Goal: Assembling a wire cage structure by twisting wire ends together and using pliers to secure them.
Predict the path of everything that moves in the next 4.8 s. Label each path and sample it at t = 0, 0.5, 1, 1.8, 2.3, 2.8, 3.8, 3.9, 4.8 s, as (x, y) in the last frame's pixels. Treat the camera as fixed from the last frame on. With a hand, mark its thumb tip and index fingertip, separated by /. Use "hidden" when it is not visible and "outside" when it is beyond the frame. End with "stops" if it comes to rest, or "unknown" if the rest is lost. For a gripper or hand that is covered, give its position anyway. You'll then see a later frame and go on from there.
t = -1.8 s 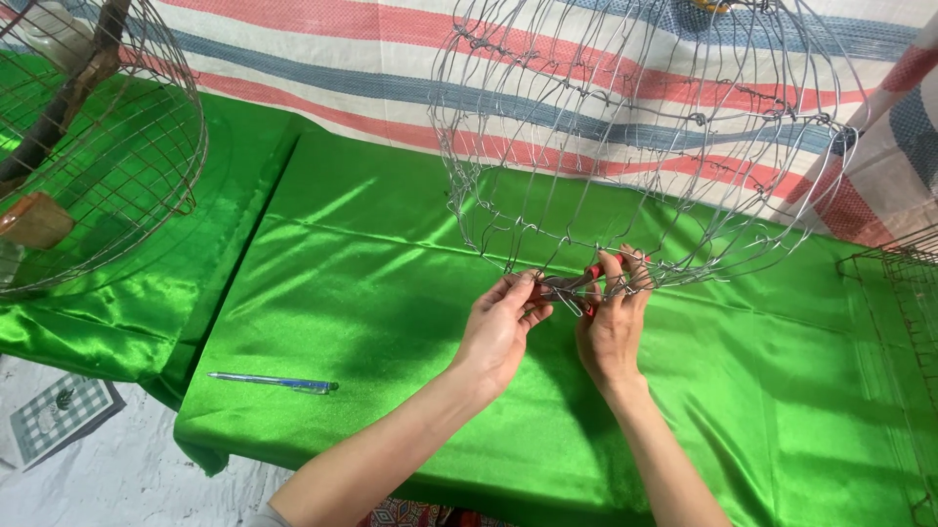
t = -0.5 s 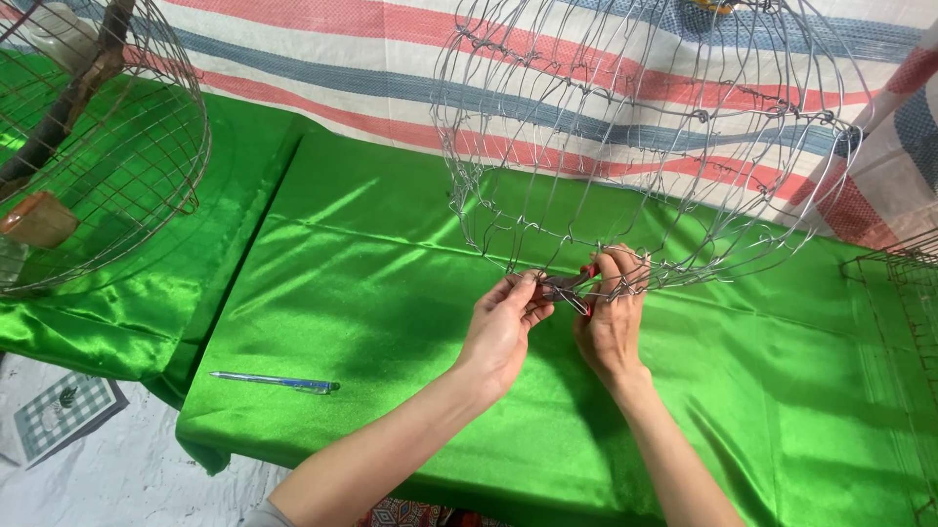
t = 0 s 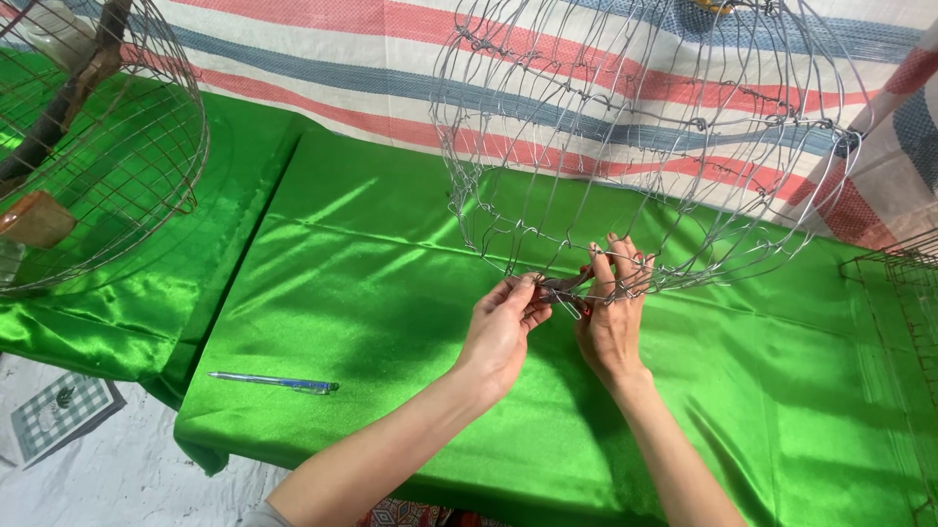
right hand: (603, 292)/(590, 247) (604, 289)/(582, 251) (593, 287)/(581, 255) (595, 305)/(580, 263) (598, 307)/(578, 268) (590, 291)/(580, 258) (595, 278)/(576, 257) (594, 278)/(575, 258) (588, 281)/(578, 269)

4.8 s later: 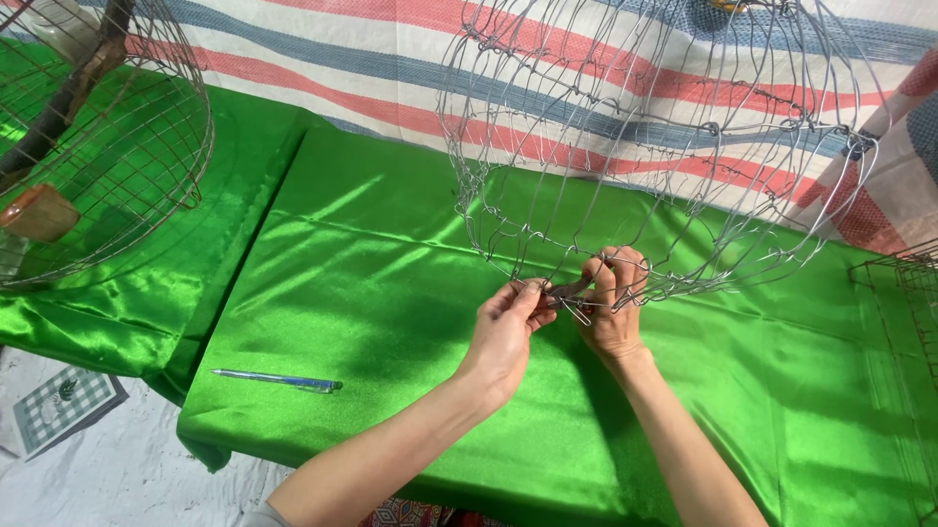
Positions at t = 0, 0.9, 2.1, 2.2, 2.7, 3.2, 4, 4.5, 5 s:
right hand: (593, 280)/(584, 268) (600, 278)/(587, 252) (596, 285)/(586, 255) (598, 289)/(586, 256) (599, 297)/(584, 262) (595, 299)/(581, 265) (589, 298)/(576, 273) (586, 306)/(574, 277) (592, 331)/(597, 282)

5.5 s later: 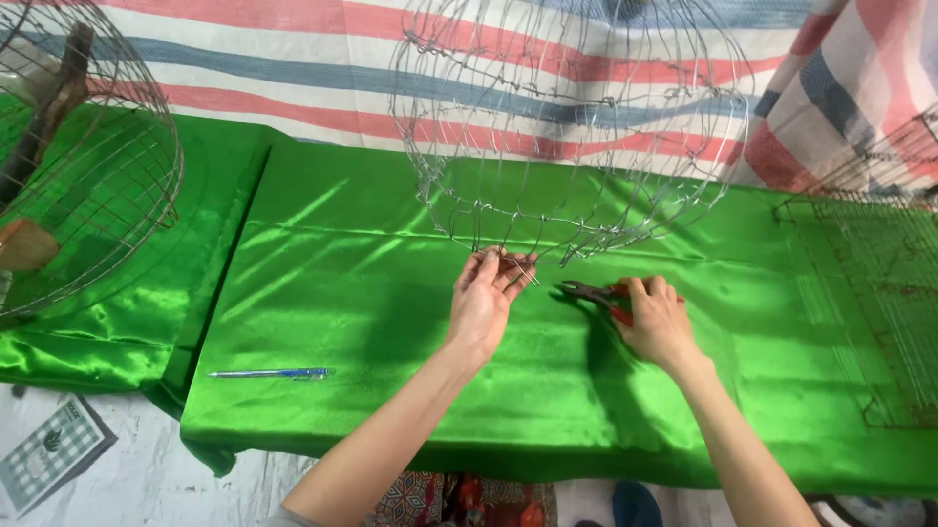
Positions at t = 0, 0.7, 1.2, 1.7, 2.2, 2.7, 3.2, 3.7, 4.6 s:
silver wire cage frame: (569, 105) (564, 113) (560, 140) (561, 148) (567, 147) (563, 139) (558, 127) (560, 130) (560, 136)
red-handled pliers: (607, 299) (624, 314) stops
left hand: (491, 253)/(499, 251) (476, 258)/(496, 259) (463, 282)/(489, 290) (464, 286)/(488, 294) (460, 280)/(486, 289) (486, 295)/(492, 281) (496, 284)/(491, 275) stops
right hand: (611, 326)/(622, 287) (632, 250)/(616, 246) (624, 275)/(603, 282) (625, 277)/(597, 292) (556, 318)/(536, 314) (518, 323)/(531, 296) (519, 309)/(522, 285) (518, 306)/(515, 296) (517, 318)/(505, 299)

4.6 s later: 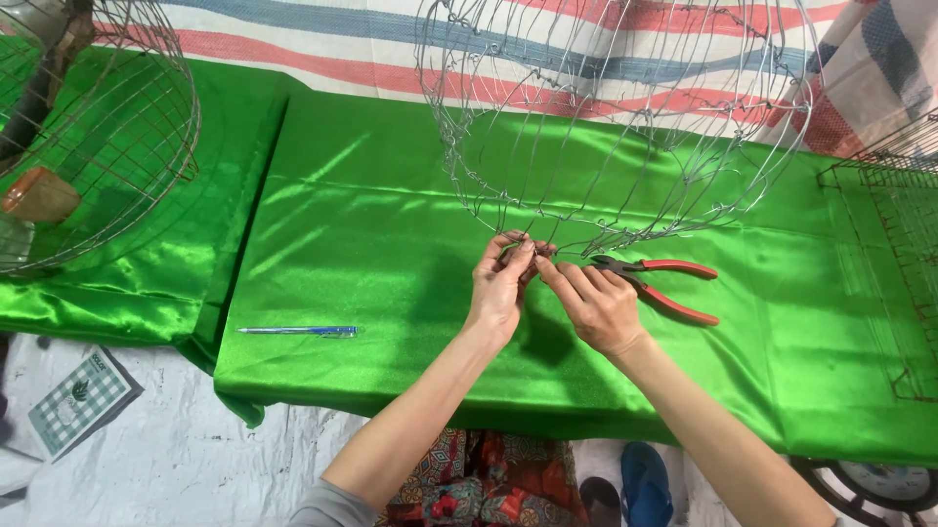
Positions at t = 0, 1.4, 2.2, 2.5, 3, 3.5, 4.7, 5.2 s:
silver wire cage frame: (613, 85) (612, 80) (606, 95) (608, 94) (605, 96) (607, 100) (598, 108) (591, 109)
left hand: (532, 243)/(526, 235) (525, 254)/(518, 243) (522, 263)/(516, 252) (522, 264)/(515, 254) (519, 267)/(514, 258) (516, 271)/(513, 262) (518, 281)/(508, 250) (523, 288)/(504, 250)
right hand: (557, 281)/(544, 261) (552, 273)/(541, 251) (545, 280)/(539, 270) (548, 283)/(539, 271) (538, 284)/(531, 278) (542, 289)/(532, 275) (756, 80)/(750, 72) (751, 80)/(735, 80)

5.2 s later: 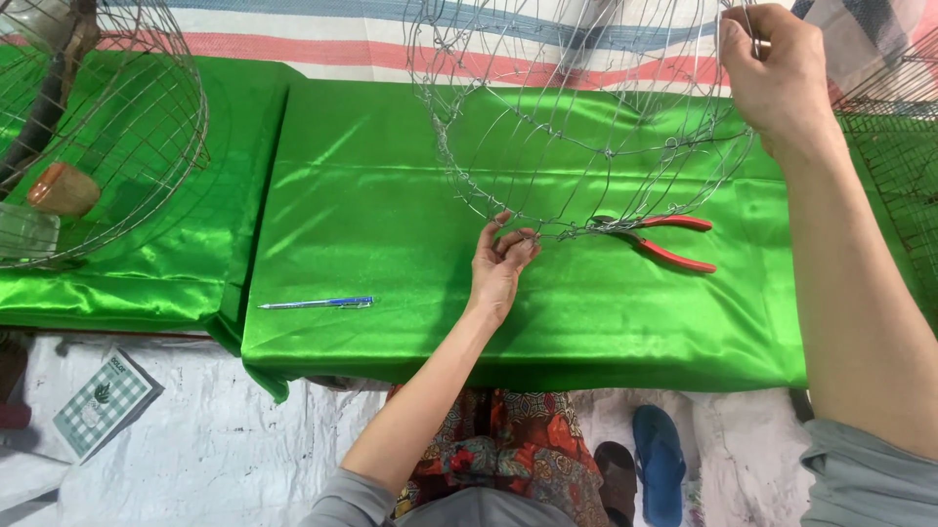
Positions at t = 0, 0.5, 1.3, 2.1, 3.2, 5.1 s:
silver wire cage frame: (583, 67) (583, 70) (565, 78) (589, 58) (616, 35) (519, 36)
left hand: (529, 249)/(508, 215) (527, 245)/(505, 215) (504, 238)/(502, 216) (488, 282)/(482, 250) outside unknown
right hand: (730, 24)/(716, 27) (729, 26)/(713, 38) (617, 260)/(609, 247) (587, 244)/(571, 225) (592, 249)/(574, 226) (689, 12)/(673, 22)

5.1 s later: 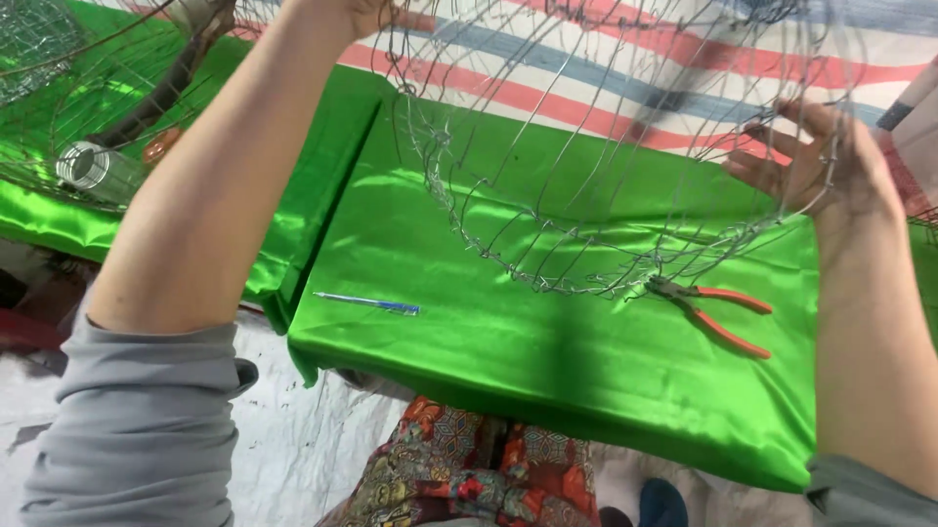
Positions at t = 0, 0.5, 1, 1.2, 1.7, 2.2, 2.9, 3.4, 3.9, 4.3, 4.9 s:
silver wire cage frame: (616, 95) (595, 134) (585, 141) (582, 137) (578, 142) (573, 140) (581, 143) (577, 147) (571, 154) (568, 127) (553, 139)
right hand: (795, 104)/(775, 110) (787, 155)/(754, 164) (763, 181)/(717, 183) (771, 194)/(723, 192) (742, 216)/(708, 212) (716, 215)/(697, 209) (751, 185)/(718, 190) (740, 147)/(679, 146) (706, 145)/(662, 149) (719, 161)/(684, 159) (695, 204)/(676, 193)

